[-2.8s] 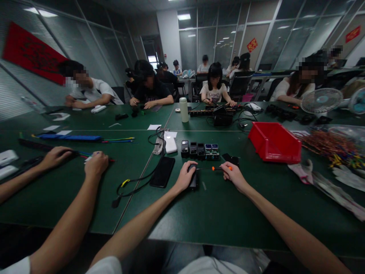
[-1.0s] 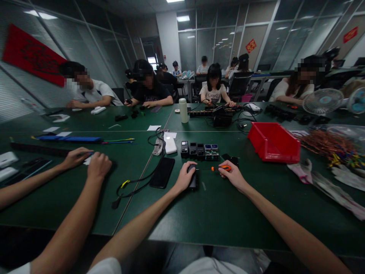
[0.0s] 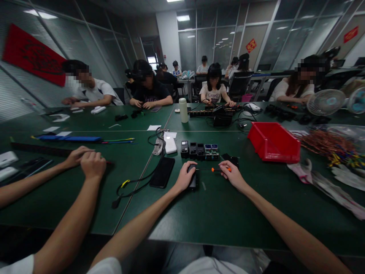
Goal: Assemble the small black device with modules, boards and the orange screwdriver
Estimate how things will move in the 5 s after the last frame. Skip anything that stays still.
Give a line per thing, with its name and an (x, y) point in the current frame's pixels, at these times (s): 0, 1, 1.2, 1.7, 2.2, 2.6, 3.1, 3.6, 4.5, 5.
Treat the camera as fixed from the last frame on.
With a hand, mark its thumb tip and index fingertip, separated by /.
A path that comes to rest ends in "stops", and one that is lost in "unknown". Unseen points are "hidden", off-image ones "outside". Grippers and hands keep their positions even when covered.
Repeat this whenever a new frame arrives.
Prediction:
small black device: (193, 177) (193, 177) (193, 177) (192, 176) (193, 177) (194, 177) (196, 176) (199, 173) (196, 167) (193, 169)
left hand: (194, 168)/(197, 165) (194, 168)/(197, 165) (194, 167)/(197, 165) (193, 167)/(196, 164) (193, 168)/(196, 164) (194, 170)/(196, 163) (193, 170)/(198, 165) (195, 181)/(199, 163) (195, 167)/(197, 163) (190, 162)/(196, 164)

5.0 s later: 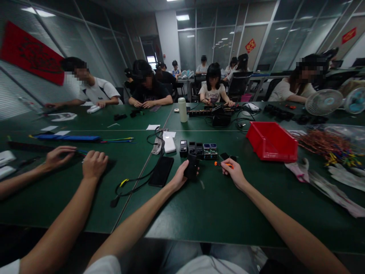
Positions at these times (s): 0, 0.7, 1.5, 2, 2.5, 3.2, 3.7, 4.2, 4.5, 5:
left hand: (188, 161)/(195, 163) (195, 167)/(192, 162) (196, 168)/(191, 161) (196, 168)/(191, 161) (196, 168)/(192, 162) (197, 169)/(190, 159) stops

